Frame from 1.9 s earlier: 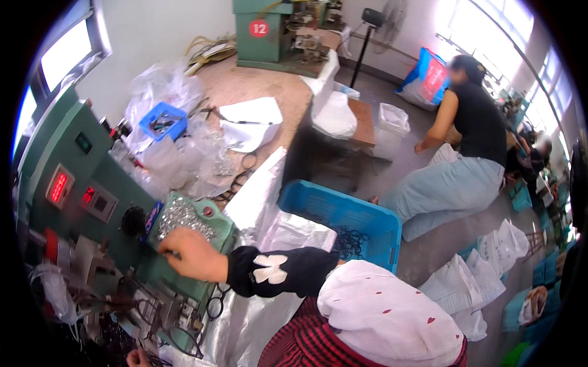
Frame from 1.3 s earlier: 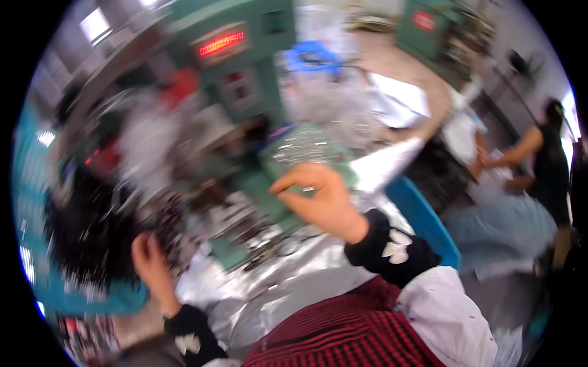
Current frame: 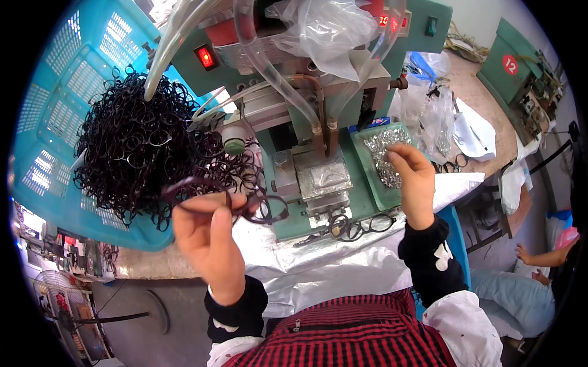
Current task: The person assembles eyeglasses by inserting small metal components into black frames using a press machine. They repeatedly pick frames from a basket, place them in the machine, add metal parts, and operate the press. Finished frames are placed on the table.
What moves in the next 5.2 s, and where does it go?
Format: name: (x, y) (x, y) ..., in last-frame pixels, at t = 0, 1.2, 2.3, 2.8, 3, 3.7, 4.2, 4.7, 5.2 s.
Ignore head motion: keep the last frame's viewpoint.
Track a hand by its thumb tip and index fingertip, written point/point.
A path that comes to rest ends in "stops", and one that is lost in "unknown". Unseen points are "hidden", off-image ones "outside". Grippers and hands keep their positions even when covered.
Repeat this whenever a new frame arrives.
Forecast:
dark eyeglass frame: (225, 197) (346, 220) (343, 219) (343, 219) (343, 219) hidden hidden hidden hidden
dark eyeglass frame: hidden hidden hidden (177, 184) (199, 229) (348, 218) (347, 223) stops
dark eyeglass frame: hidden hidden hidden hidden hidden hidden hidden (213, 193) (232, 220)
left hand: (220, 211)/(212, 200) (341, 230)/(345, 226) (190, 202)/(186, 206) (169, 181)/(163, 173) (193, 241)/(196, 215) (329, 205)/(343, 217) (179, 210)/(183, 209) (198, 181)/(204, 187) (224, 206)/(226, 207)
right hand: (391, 157)/(388, 148) (407, 182)/(412, 173) (408, 187)/(407, 177) (335, 167)/(344, 135) (330, 168)/(337, 136) (386, 157)/(391, 150) (399, 157)/(402, 154) (418, 186)/(418, 178) (357, 162)/(354, 155)

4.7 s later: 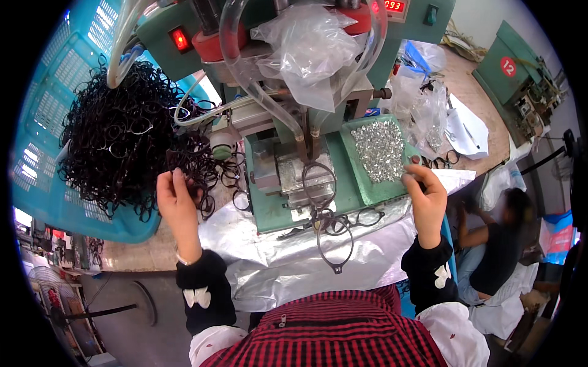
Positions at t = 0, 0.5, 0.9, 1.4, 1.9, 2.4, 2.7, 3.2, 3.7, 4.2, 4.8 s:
dark eyeglass frame: (191, 183) (209, 213) (189, 145) (326, 214) (322, 212) (325, 214) (325, 214) (325, 214) (325, 214) hidden hidden
dark eyeglass frame: hidden hidden hidden hidden hidden hidden hidden (179, 170) (208, 217) (329, 212) (326, 217)
left hand: (176, 171)/(183, 178) (202, 198)/(204, 198) (173, 150)/(171, 140) (317, 226)/(319, 229) (307, 237)/(312, 224) (159, 195)/(156, 187) (171, 155)/(170, 153) (178, 164)/(175, 162) (221, 236)/(218, 234) (324, 226)/(325, 225) (172, 214)/(165, 214)
right hand: (406, 180)/(407, 172) (341, 153)/(338, 146) (308, 161)/(317, 132) (382, 155)/(385, 150) (371, 113)/(367, 107) (368, 103)/(362, 103) (387, 144)/(388, 137) (322, 154)/(332, 120) (323, 173)/(324, 132) (378, 148)/(380, 143) (367, 137)/(368, 130)

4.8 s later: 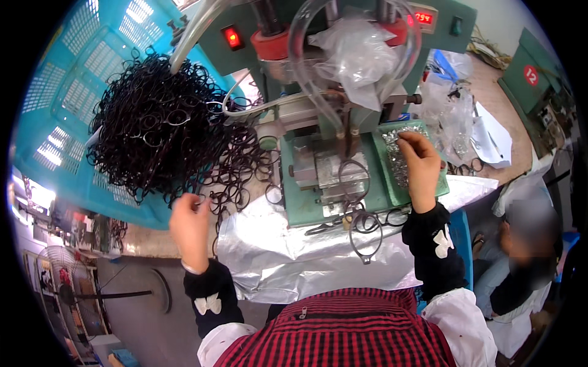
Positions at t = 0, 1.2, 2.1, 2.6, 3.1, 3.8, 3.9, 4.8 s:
dark eyeglass frame: hidden (217, 179) (361, 210) (361, 210) (361, 210) (361, 210) (361, 210) hidden
dark eyeglass frame: hidden hidden (279, 188) (285, 183) (229, 167) (292, 209) (348, 220) (362, 210)
left hand: (205, 202)/(197, 202) (195, 190)/(197, 182) (300, 259)/(303, 253) (285, 163)/(278, 170) (225, 164)/(219, 166) (287, 246)/(274, 242) (335, 234)/(343, 234) (182, 203)/(180, 195)
right hand: (402, 142)/(402, 136) (353, 159)/(361, 125) (430, 152)/(431, 145) (406, 150)/(407, 143) (368, 154)/(371, 134) (357, 176)/(364, 135) (386, 162)/(384, 144) (418, 158)/(421, 153)

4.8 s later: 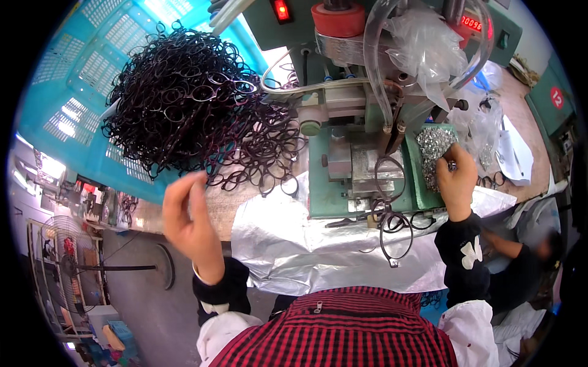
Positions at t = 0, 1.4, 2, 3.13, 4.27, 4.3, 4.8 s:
dark eyeglass frame: hidden (252, 101) (378, 208) (388, 211) hidden hidden hidden
dark eyeglass frame: hidden hidden hidden (248, 154) (339, 183) (320, 177) (303, 178)
left hand: (200, 185)/(199, 176) (266, 107)/(265, 89) (382, 190)/(393, 208) (242, 152)/(240, 150) (306, 207)/(293, 189) (281, 202)/(269, 181) (257, 197)/(248, 176)
right hand: (444, 160)/(448, 156) (384, 160)/(402, 122) (423, 164)/(424, 158) (452, 192)/(455, 184) (399, 152)/(402, 133) (404, 151)/(405, 137) (385, 155)/(393, 136)

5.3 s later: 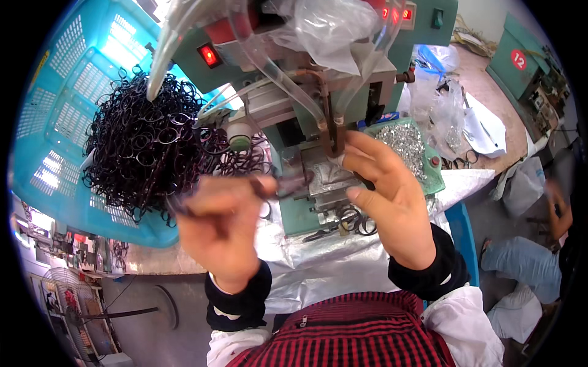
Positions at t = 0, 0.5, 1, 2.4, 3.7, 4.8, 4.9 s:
dark eyeglass frame: (241, 191) (350, 217) (357, 222) (357, 222) hidden hidden hidden
dark eyeglass frame: hidden hidden hidden (204, 237) (357, 225) stops
dark eyeglass frame: hidden hidden hidden hidden hidden (198, 174) (221, 145)
left hand: (244, 197)/(242, 198) (346, 227)/(351, 222) (190, 219)/(188, 212) (186, 259)/(174, 243) (239, 165)/(238, 155) (227, 181)/(212, 163) (225, 149)/(214, 136)
right hand: (351, 193)/(350, 137) (419, 178)/(422, 166) (396, 153)/(394, 147) (336, 167)/(343, 130) (379, 155)/(376, 145) (338, 164)/(342, 130) (335, 165)/(342, 132)

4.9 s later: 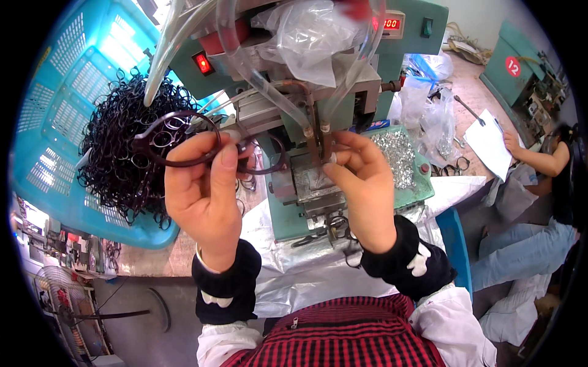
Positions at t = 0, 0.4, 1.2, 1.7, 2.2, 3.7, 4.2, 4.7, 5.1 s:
dark eyeglass frame: (217, 147) (341, 222) (341, 219) (341, 219) (341, 219) hidden hidden hidden hidden
dark eyeglass frame: hidden hidden hidden (227, 193) (242, 216) (338, 220) stops
left hand: (220, 151)/(210, 139) (332, 207)/(350, 218) (194, 231)/(194, 229) (232, 203)/(234, 199) (236, 213)/(232, 210) (135, 255)/(130, 247) (193, 221)/(192, 217) (208, 189)/(205, 187) (209, 187)/(223, 193)
right hand: (327, 170)/(335, 138) (396, 169)/(399, 163) (411, 158)/(411, 150) (413, 182)/(415, 177) (335, 164)/(343, 138) (403, 155)/(405, 152) (412, 172)/(410, 165) (337, 162)/(338, 143) (324, 168)/(333, 141)

